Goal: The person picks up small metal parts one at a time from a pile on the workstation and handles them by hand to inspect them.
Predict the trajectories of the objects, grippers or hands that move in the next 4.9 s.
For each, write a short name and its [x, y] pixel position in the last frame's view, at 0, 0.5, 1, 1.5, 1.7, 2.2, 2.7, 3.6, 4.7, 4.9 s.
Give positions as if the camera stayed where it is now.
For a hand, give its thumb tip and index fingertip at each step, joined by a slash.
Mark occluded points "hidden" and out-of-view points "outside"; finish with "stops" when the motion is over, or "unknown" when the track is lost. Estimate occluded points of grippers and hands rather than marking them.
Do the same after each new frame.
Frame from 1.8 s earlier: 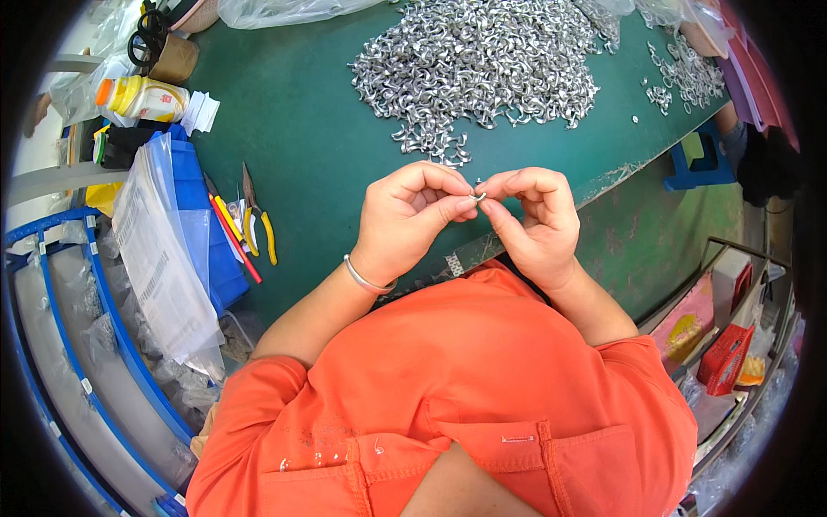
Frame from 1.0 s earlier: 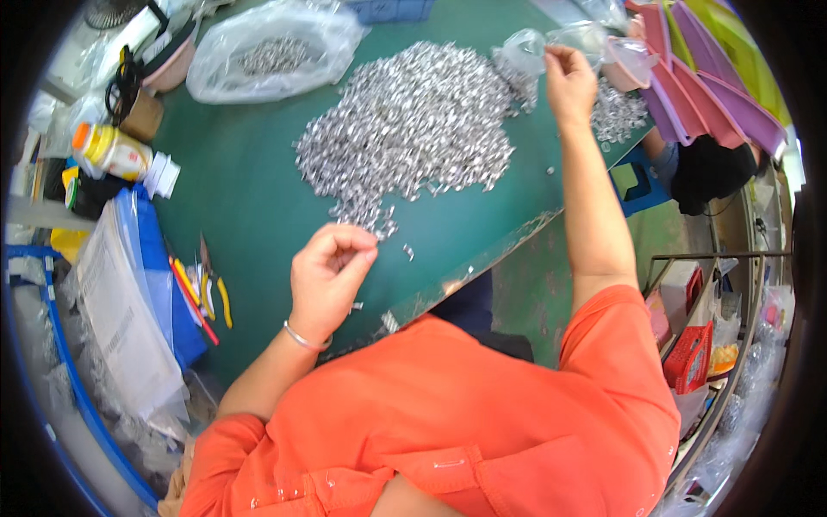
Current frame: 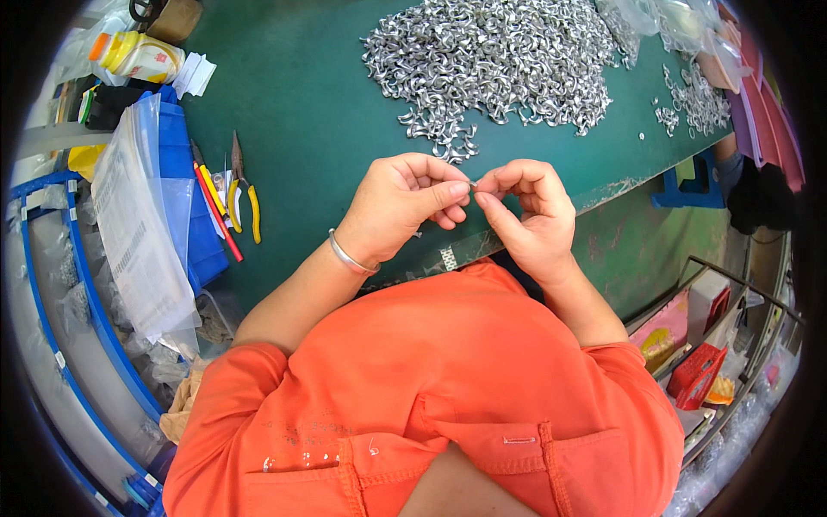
small curved metal part: [473, 185] [479, 191] [482, 196] [431, 209] [425, 226] stops
small curved metal part: hidden hidden hidden hidden [457, 159] [463, 163] [454, 185] [464, 195] [419, 206] hidden
small curved metal part: hidden hidden hidden hidden hidden hidden hidden [452, 160] [444, 170] [440, 177]
left hand: [461, 184]/[463, 180] [465, 199]/[465, 187] [465, 203]/[467, 194] [412, 211]/[419, 207] [412, 220]/[418, 214] [431, 190]/[432, 181] [450, 196]/[449, 186] [451, 204]/[456, 190] [407, 203]/[411, 195] [407, 206]/[411, 192]
right hand: [480, 197]/[495, 176] [485, 202]/[506, 176] [487, 206]/[515, 185] [470, 165]/[465, 152] [468, 165]/[468, 151] [473, 167]/[473, 161] [466, 196]/[476, 178] [473, 204]/[495, 194] [460, 177]/[458, 173] [455, 186]/[463, 183]

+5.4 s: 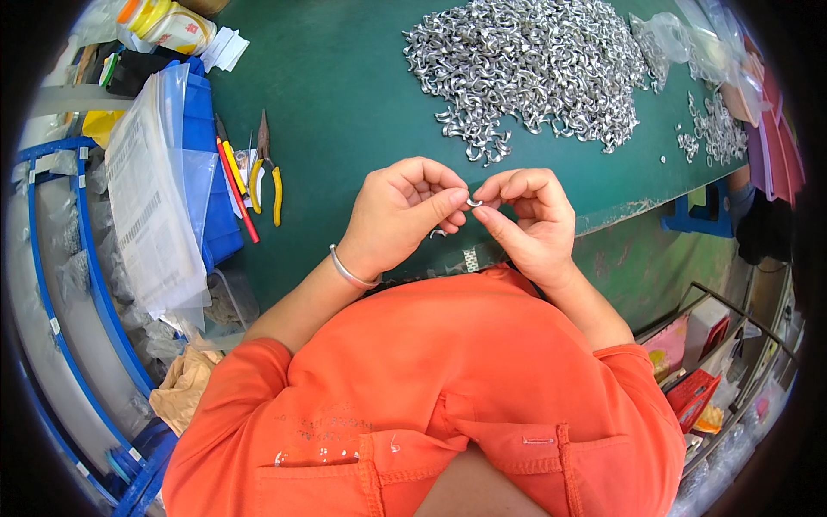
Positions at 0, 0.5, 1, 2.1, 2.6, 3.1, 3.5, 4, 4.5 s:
small curved metal part: hidden hidden hidden [478, 187] [475, 199] [478, 202] [473, 206] [458, 199] [439, 191]
left hand: [459, 189]/[460, 184] [462, 205]/[463, 196] [463, 211]/[464, 204] [463, 197]/[458, 191] [464, 203]/[465, 193] [459, 208]/[463, 202] [455, 208]/[457, 199] [447, 202]/[444, 192] [421, 154]/[426, 138]
right hand: [481, 211]/[504, 192] [485, 209]/[513, 186] [484, 211]/[510, 191] [485, 191]/[491, 182] [480, 203]/[499, 191] [483, 214]/[507, 197] [491, 208]/[513, 191] [508, 174]/[506, 170] [488, 166]/[487, 160]

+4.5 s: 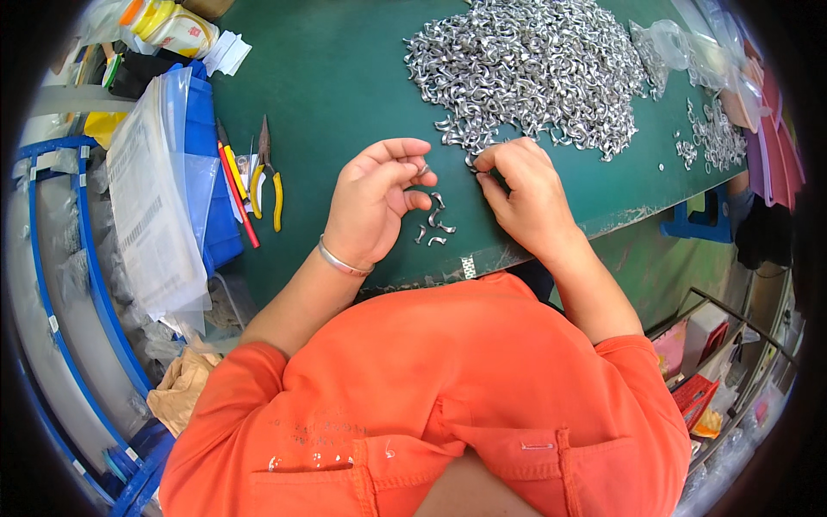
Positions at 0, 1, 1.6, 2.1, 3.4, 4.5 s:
left hand: [420, 162]/[425, 146] [448, 134]/[447, 139] [431, 128]/[433, 120] [434, 130]/[434, 120] [418, 135]/[418, 120] [442, 139]/[444, 126]
right hand: [487, 174]/[485, 168] [500, 152]/[459, 152] [548, 153]/[529, 157] [540, 157]/[521, 163] [555, 144]/[548, 140] [497, 149]/[497, 138]

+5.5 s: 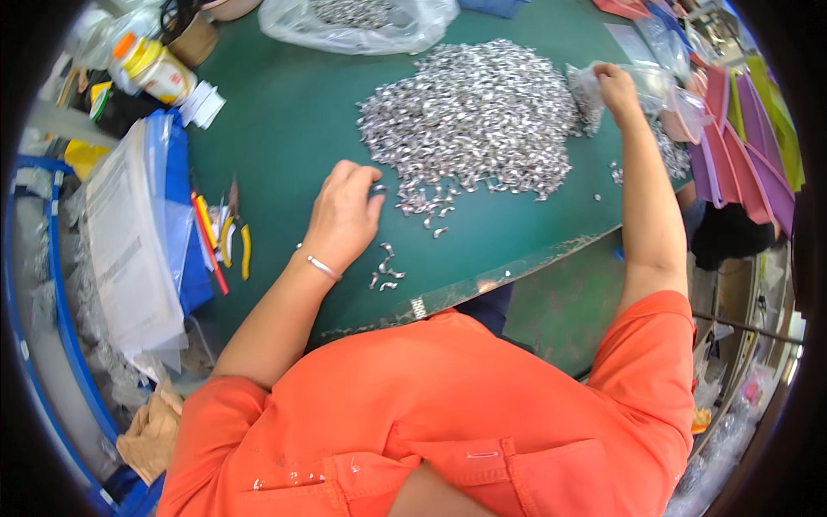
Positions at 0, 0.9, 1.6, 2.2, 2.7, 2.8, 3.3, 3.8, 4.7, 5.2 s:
small curved metal part: [439, 231] [439, 231] [439, 231] [448, 241] [437, 257] [434, 258] [433, 263] [427, 260] hidden hidden
small curved metal part: hidden hidden [429, 214] [429, 214] [429, 214] [429, 214] [429, 214] [429, 214] [429, 251] [612, 87]
small clear plastic bag: [589, 93] [576, 66] [591, 90] stops
left hand: [374, 194]/[375, 177] [379, 201]/[383, 183] [389, 235]/[389, 211] [409, 263]/[408, 248] [431, 260]/[435, 250] [429, 261]/[432, 251] [431, 265]/[427, 246] [417, 266]/[415, 258] [420, 257]/[419, 246] [415, 222]/[413, 218]
right hand: [601, 74]/[596, 71] [589, 72]/[593, 65] [491, 232]/[487, 225] [459, 242]/[463, 239] [445, 260]/[459, 258] [444, 262]/[458, 257] [447, 268]/[458, 273] [449, 262]/[454, 266] [435, 259]/[442, 244] [609, 88]/[612, 86]

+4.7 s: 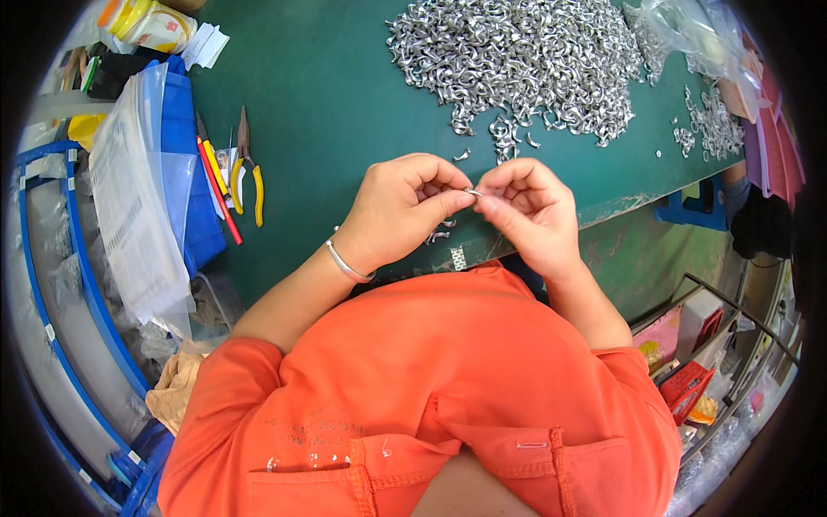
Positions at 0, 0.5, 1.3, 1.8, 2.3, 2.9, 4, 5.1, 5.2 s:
small curved metal part: [473, 193] [678, 38] hidden hidden hidden hidden hidden hidden hidden
small curved metal part: [461, 155] [468, 153] [482, 156] [665, 21] hidden hidden hidden hidden hidden
small curved metal part: hidden hidden hidden hidden [514, 176] [510, 190] [507, 199] hidden hidden
small curved metal part: [532, 140] [532, 140] [532, 140] [532, 140] [532, 140] [532, 140] [532, 140] [540, 152] [538, 157]
left hand: [462, 198]/[462, 186] [456, 157]/[454, 152] [479, 167]/[477, 140] [460, 153]/[466, 133] [477, 157]/[481, 151] [489, 183]/[493, 173] [488, 201]/[492, 193] [461, 165]/[467, 162] [464, 166]/[470, 159]
right hand: [481, 203]/[490, 186] [677, 38]/[680, 36] [503, 150]/[503, 142] [666, 32]/[663, 21] [552, 165]/[546, 157] [513, 198]/[532, 181] [508, 210]/[538, 191] [551, 158]/[557, 152] [546, 166]/[555, 163]

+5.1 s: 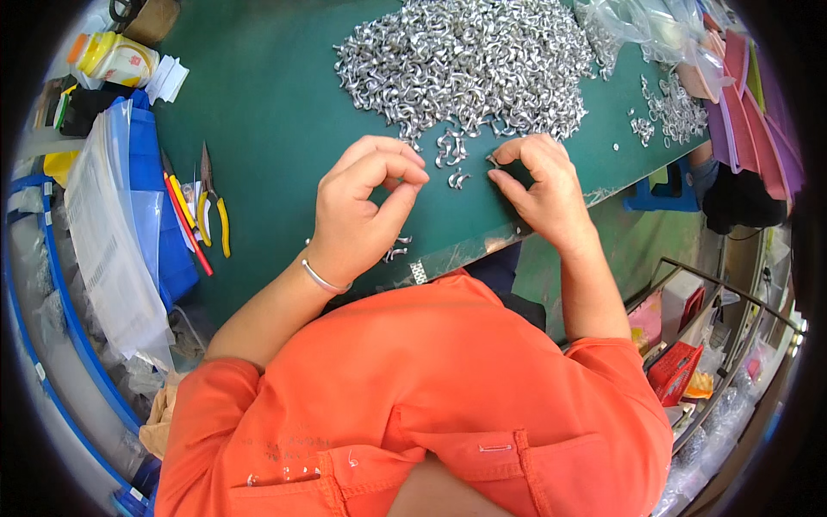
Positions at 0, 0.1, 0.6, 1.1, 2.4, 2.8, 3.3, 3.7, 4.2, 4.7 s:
small curved metal part: [492, 160] [491, 166] [461, 199] [460, 205] hidden hidden hidden hidden hidden hidden
small curved metal part: hidden hidden hidden hidden [462, 181] [452, 201] [546, 93] hidden hidden hidden
small curved metal part: hidden hidden hidden hidden [452, 177] [452, 177] [452, 177] [452, 177] [451, 183] [450, 195]
left hand: [411, 182]/[416, 179] [415, 182]/[419, 175] [448, 205]/[451, 193] [445, 207]/[444, 183] [402, 204]/[406, 197] [443, 207]/[443, 194] [425, 191]/[429, 156] [397, 166]/[393, 142] [427, 189]/[426, 167] [442, 205]/[443, 197]
right hand: [503, 165]/[508, 159] [499, 173]/[507, 169] [463, 206]/[482, 200] [465, 212]/[484, 209] [477, 186]/[482, 182] [460, 209]/[478, 210] [552, 93]/[566, 106] [571, 57]/[570, 54] [466, 185]/[473, 185] [455, 200]/[472, 197]

